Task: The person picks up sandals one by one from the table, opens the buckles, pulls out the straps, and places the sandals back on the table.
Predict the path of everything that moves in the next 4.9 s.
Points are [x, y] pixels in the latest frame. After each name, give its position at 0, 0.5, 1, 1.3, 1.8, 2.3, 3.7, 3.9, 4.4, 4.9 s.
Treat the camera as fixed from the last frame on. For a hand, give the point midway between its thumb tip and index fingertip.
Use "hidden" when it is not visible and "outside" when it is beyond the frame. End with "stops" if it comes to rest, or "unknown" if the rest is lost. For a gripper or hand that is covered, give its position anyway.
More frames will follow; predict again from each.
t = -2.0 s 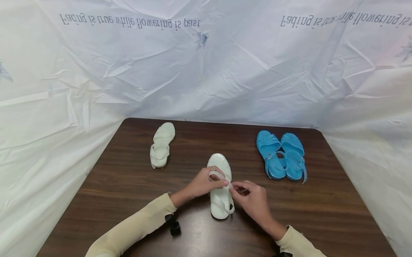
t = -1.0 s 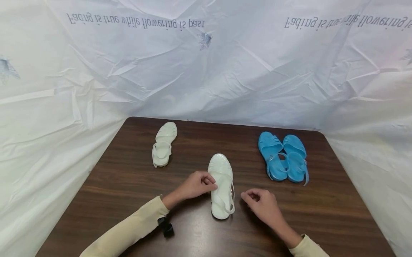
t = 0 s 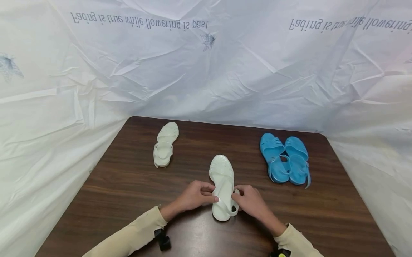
white sandal: [223, 188] [221, 185] [215, 171] [208, 161] [198, 148] [190, 142] [185, 148] [185, 148] [186, 154] [186, 154]
left hand: [219, 197] [218, 193] [211, 178] [205, 169] [194, 151] [185, 142] [160, 145] [158, 145] [154, 143] [150, 140]
right hand: [233, 197] [231, 192] [225, 178] [219, 168] [209, 152] [200, 147] [199, 152] [194, 149] [194, 148] [198, 144]

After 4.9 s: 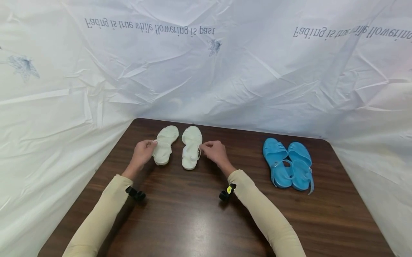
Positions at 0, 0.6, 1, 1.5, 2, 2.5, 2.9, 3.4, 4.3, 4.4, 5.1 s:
white sandal: [165, 145] [169, 136] [187, 139] [204, 148] [214, 161] [219, 174] [220, 184] [221, 189] stops
left hand: [155, 141] [158, 133] [174, 135] [192, 145] [205, 159] [211, 175] [213, 185] [215, 192] [211, 195] [210, 197] [209, 201]
right hand: [202, 146] [193, 139] [195, 139] [208, 148] [217, 164] [223, 178] [225, 188] [227, 194] [215, 188] [213, 189] [213, 198]

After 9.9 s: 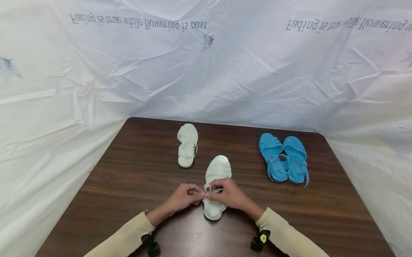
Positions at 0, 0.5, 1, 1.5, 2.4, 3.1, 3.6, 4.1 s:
left hand: [205, 198] [205, 197] [205, 195] [208, 193] [211, 195] [201, 180] [197, 185] [214, 190]
right hand: [205, 195] [206, 196] [206, 198] [207, 193] [216, 185] [209, 182] [209, 187] [215, 189]

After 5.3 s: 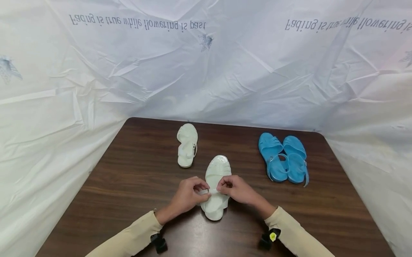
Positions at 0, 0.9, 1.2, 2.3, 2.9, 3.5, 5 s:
right hand: [219, 192] [212, 187] [210, 192] [217, 190] [221, 189] [227, 188] [223, 191]

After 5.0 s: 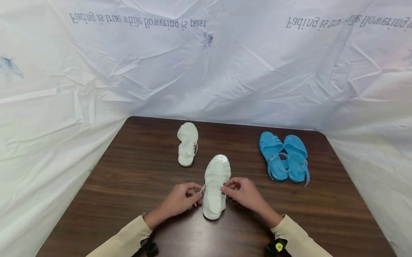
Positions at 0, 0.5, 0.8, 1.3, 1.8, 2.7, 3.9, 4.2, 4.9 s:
white sandal: [216, 187] [216, 187] [216, 187] [215, 185] [213, 176] [193, 149] [163, 138] [163, 139] [164, 144]
left hand: [204, 194] [210, 193] [211, 197] [203, 196] [202, 184] [182, 153] [148, 141] [151, 141] [153, 147]
right hand: [224, 190] [220, 194] [219, 195] [220, 195] [219, 185] [197, 157] [187, 134] [193, 136] [193, 142]

